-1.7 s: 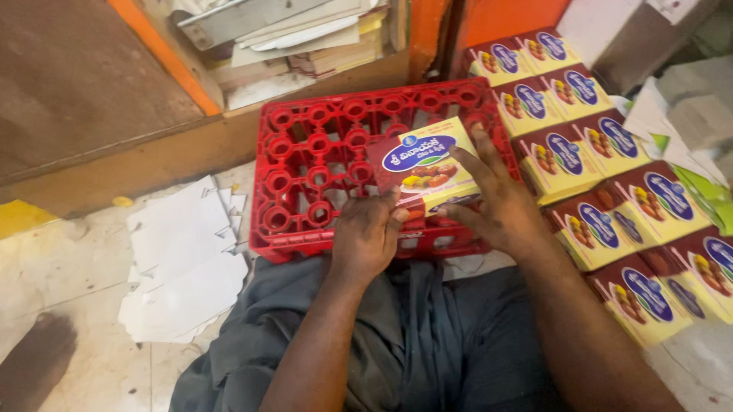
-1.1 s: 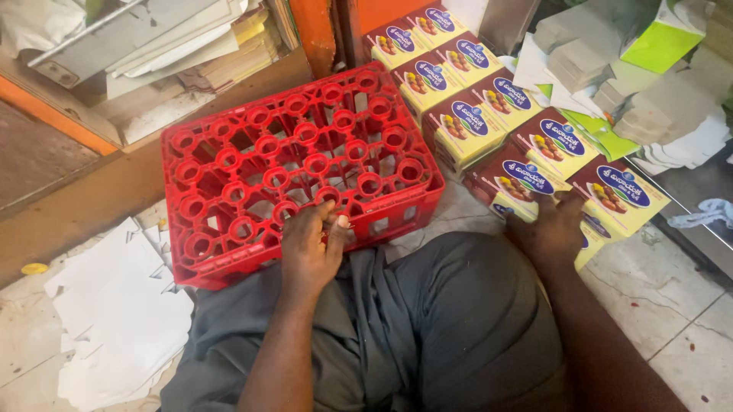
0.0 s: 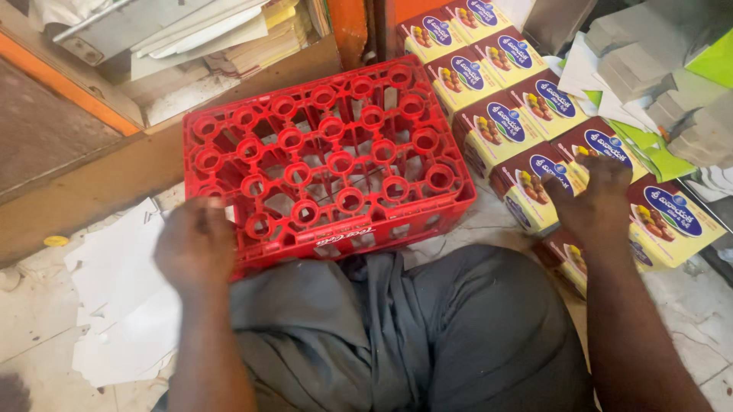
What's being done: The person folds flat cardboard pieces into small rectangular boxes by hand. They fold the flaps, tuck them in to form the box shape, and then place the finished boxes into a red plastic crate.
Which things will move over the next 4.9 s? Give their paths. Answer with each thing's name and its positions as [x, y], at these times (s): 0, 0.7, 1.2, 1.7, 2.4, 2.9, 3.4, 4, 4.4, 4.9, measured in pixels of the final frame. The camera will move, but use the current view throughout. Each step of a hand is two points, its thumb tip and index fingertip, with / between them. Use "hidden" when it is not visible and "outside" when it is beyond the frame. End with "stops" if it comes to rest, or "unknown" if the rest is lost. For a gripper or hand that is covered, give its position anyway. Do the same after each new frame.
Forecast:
die-cut cardboard box blank, white with maroon and yellow print: [124, 280] [128, 287] [114, 285] [101, 300] [282, 149] [312, 158] [307, 148] [318, 141] [320, 141] [339, 121]
white die-cut cardboard blank: hidden hidden hidden [173, 297] [124, 249] [124, 249] [124, 249] [124, 249] [124, 249] [149, 241]
left hand: [214, 205]/[208, 208] [204, 321]/[186, 317] [150, 317]/[142, 320] [137, 307]/[136, 316] [368, 231]/[359, 229] [353, 262]/[332, 235] [330, 229]/[313, 235] [322, 217]/[304, 194] [307, 219]/[301, 196] [178, 283]/[156, 274]
right hand: [544, 181]/[582, 156] [318, 249]/[318, 215] [316, 248]/[311, 215] [315, 248]/[311, 214] [375, 176]/[360, 169] [403, 166]/[407, 138] [372, 224]/[374, 207] [330, 278]/[327, 218] [348, 272]/[337, 213] [353, 249]/[360, 186]

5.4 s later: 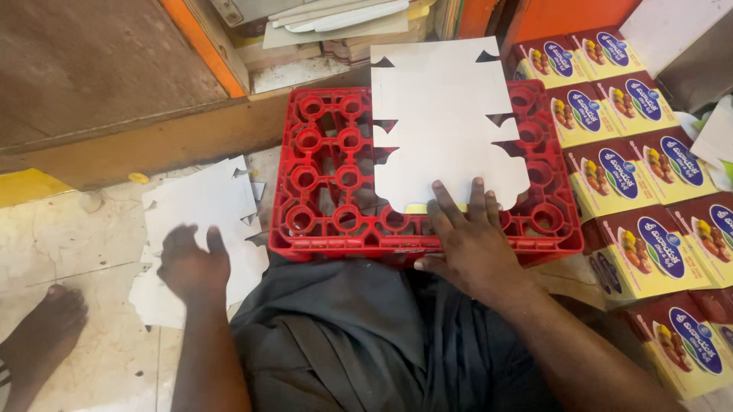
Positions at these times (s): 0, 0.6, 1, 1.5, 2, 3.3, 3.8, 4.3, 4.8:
die-cut cardboard box blank, white with maroon and yellow print: [447, 128] [432, 127] [406, 139] [382, 151] [363, 172] [355, 189] [355, 190] [359, 189] [362, 187]
left hand: [215, 228]/[196, 225] [420, 222]/[408, 189] [412, 251]/[413, 213] [414, 250]/[413, 227] [412, 236]/[413, 234] [394, 215]/[401, 188] [391, 218]/[395, 182] [396, 217]/[394, 191] [409, 246]/[396, 209]
right hand: [419, 266]/[431, 201] [411, 272]/[408, 201] [444, 242]/[457, 197] [464, 226]/[459, 206] [476, 215]/[470, 197] [413, 273]/[431, 207] [397, 280]/[401, 204] [397, 267]/[420, 199] [401, 265]/[418, 200]

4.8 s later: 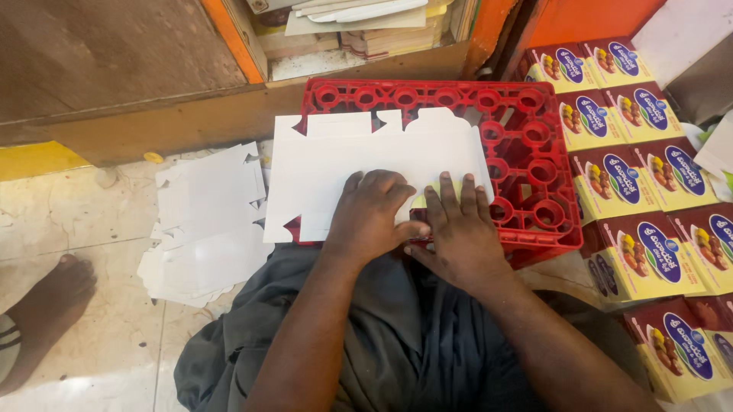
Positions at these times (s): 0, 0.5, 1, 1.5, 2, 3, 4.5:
die-cut cardboard box blank, white with maroon and yellow print: [378, 172] [378, 174] [381, 173] [386, 177] [395, 176] [412, 166] [437, 164]
left hand: [420, 232]/[410, 195] [395, 205]/[394, 191] [396, 203]/[375, 168] [387, 211]/[378, 178] [392, 213]/[388, 178] [387, 204]/[377, 201] [367, 202]/[355, 170]
right hand: [411, 251]/[431, 188] [411, 253]/[431, 190] [399, 265]/[404, 197] [400, 266]/[410, 205] [407, 263]/[414, 204] [421, 252]/[427, 194] [413, 259]/[421, 200]

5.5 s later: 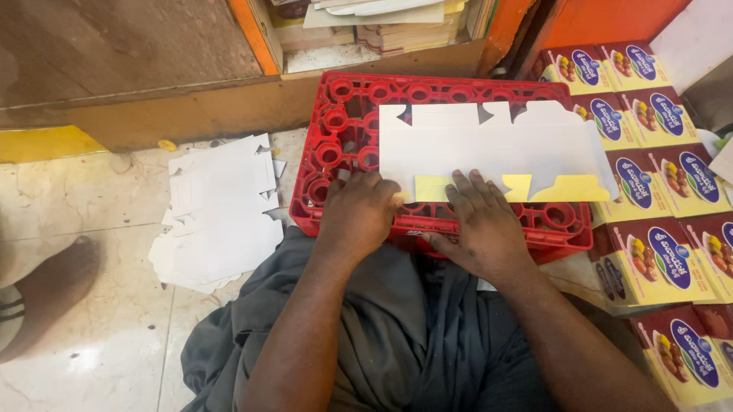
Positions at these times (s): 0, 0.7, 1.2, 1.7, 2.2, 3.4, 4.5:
die-cut cardboard box blank, white with maroon and yellow print: [490, 154] [493, 155] [490, 154] [486, 155] [463, 172] [479, 174] [474, 164]
left hand: [396, 204]/[394, 191] [398, 200]/[401, 198] [427, 210]/[411, 212] [448, 233]/[417, 226] [430, 219]/[404, 197] [403, 209]/[402, 208] [406, 189]/[391, 156]
right hand: [429, 236]/[454, 187] [435, 228]/[456, 189] [457, 213]/[459, 197] [452, 229]/[457, 205] [463, 218]/[477, 195] [459, 224]/[467, 197] [416, 246]/[429, 192]

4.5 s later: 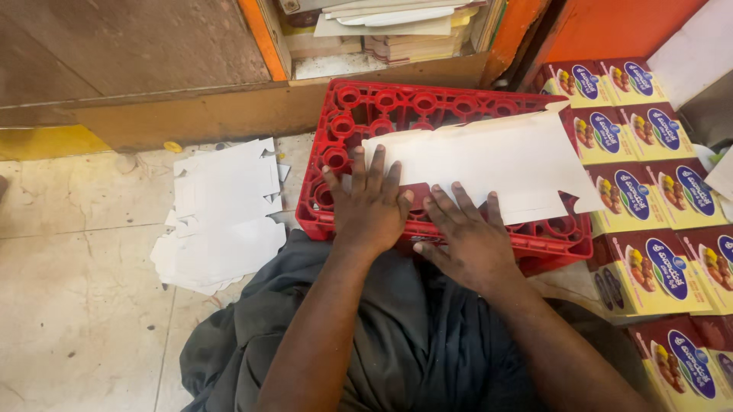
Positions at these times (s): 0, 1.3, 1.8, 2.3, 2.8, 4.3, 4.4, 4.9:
die-cut cardboard box blank, white with maroon and yellow print: [475, 172] [482, 176] [465, 175] [438, 173] [435, 172] [430, 166] stops
left hand: [408, 195]/[395, 162] [473, 276]/[446, 202] [425, 232]/[394, 199] [450, 247]/[430, 201] [446, 256]/[429, 198] [460, 252]/[452, 204] [461, 250]/[451, 205] [461, 256]/[454, 204]
right hand: [417, 250]/[431, 198] [448, 247]/[454, 193] [449, 251]/[455, 194] [489, 224]/[492, 205] [456, 212]/[455, 188] [527, 227]/[527, 214] [525, 213]/[528, 208] [519, 218]/[525, 196]

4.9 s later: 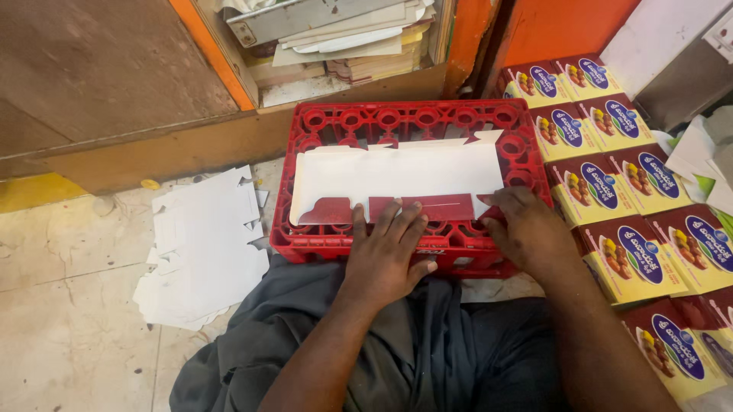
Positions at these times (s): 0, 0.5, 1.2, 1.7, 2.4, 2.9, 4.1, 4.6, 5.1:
die-cut cardboard box blank, white with maroon and yellow print: [396, 181] [392, 184] [390, 198] [408, 226] [427, 217] [436, 242] [464, 209] [456, 222] [493, 208]
left hand: [434, 267]/[421, 217] [418, 251]/[404, 215] [384, 229]/[358, 206] [361, 197]/[331, 189] [404, 250]/[383, 187] [413, 281]/[400, 197] [414, 246]/[401, 228] [416, 251]/[403, 232] [429, 255]/[406, 217]
right hand: [486, 223]/[488, 201] [468, 219]/[479, 222] [422, 280]/[436, 249] [376, 339]/[375, 329] [395, 212]/[428, 153] [438, 220]/[444, 208] [478, 190]/[515, 163] [473, 205]/[487, 167] [573, 169]/[564, 195]

